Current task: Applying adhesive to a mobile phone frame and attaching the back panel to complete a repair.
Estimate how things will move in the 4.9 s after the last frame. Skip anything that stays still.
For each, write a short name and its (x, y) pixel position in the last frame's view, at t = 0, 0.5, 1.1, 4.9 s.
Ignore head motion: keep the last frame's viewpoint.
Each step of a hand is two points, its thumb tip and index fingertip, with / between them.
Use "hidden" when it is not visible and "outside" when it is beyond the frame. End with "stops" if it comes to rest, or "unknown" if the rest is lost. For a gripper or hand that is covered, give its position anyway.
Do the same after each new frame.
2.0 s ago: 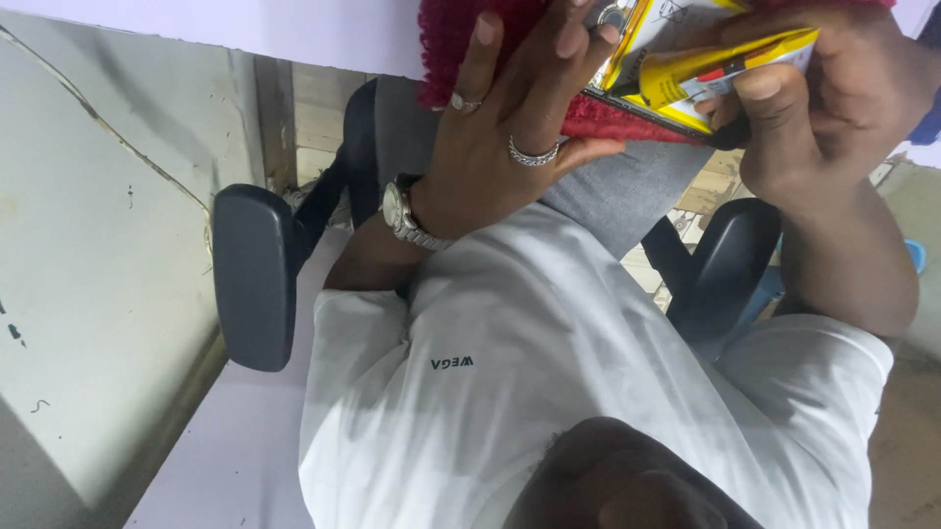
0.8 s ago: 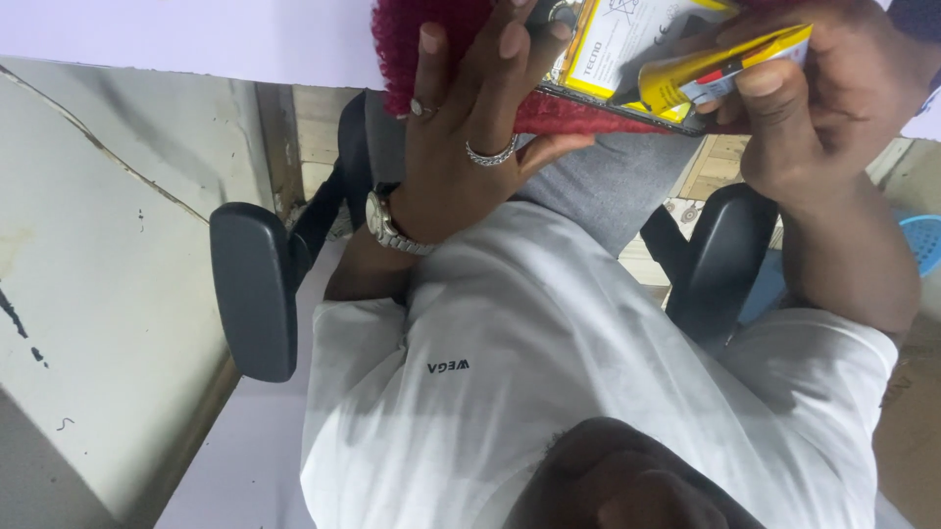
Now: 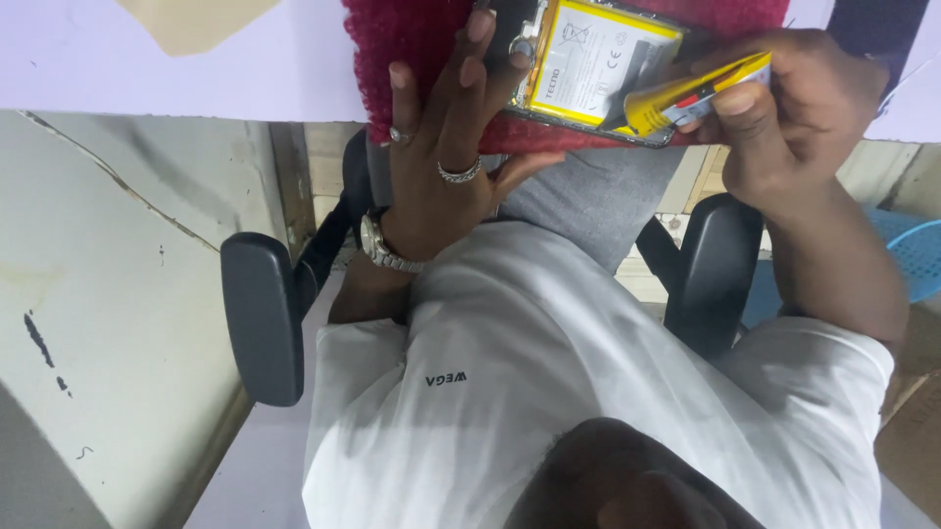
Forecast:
yellow glue tube: (694, 93) (702, 100) (725, 107) hidden
left hand: (576, 156)/(483, 69) (568, 156)/(473, 65) (562, 159)/(468, 65) (359, 174)/(279, 130)
right hand: (737, 88)/(705, 51) (750, 94)/(712, 75) (777, 104)/(742, 84) unknown

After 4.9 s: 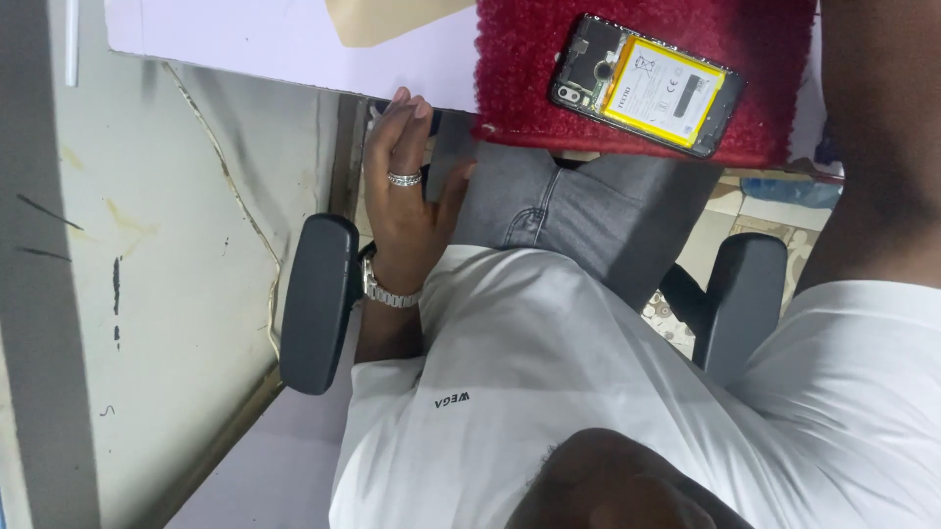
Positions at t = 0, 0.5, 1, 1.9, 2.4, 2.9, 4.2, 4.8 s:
gold phone back panel: hidden hidden hidden (746, 112) (614, 174) (622, 154) (651, 102) (640, 99)
left hand: (467, 158)/(425, 111) (496, 165)/(463, 116) (518, 180)/(506, 154) (547, 208)/(546, 179) (540, 150)/(535, 102) (545, 156)/(543, 127) (528, 145)/(531, 127) (528, 125)/(531, 130)

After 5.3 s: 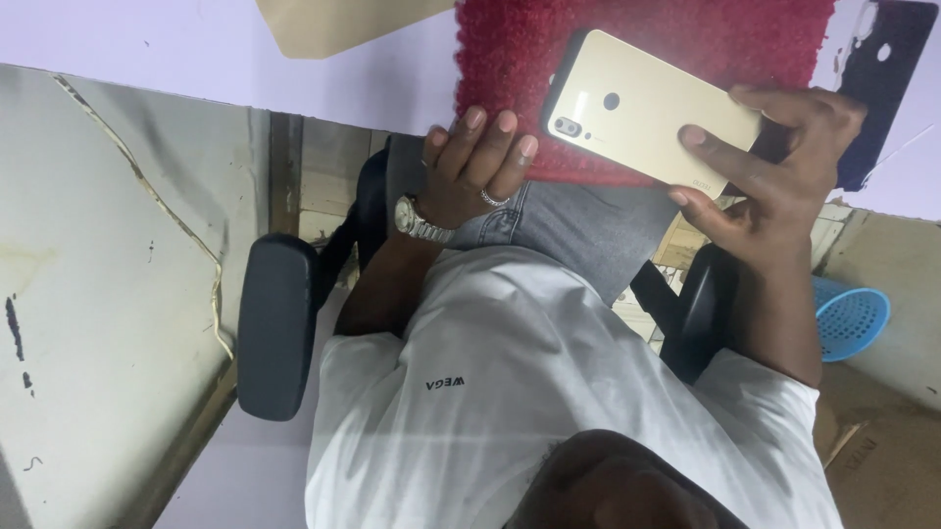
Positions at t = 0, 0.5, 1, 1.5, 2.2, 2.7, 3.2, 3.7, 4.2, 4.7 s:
left hand: (520, 123)/(529, 142) (517, 121)/(527, 143) (519, 115)/(529, 143) (564, 230)/(529, 131) (613, 222)/(586, 78) (612, 219)/(584, 78) (615, 217)/(582, 79) (612, 218)/(582, 81) (610, 219)/(582, 80) (606, 211)/(582, 73)
right hand: (673, 183)/(689, 131) (670, 185)/(685, 131) (672, 182)/(686, 129) (673, 179)/(687, 127) (671, 182)/(683, 130) (669, 182)/(677, 131) (670, 185)/(675, 132) (668, 182)/(673, 131) (668, 181)/(669, 132) (678, 173)/(677, 128)

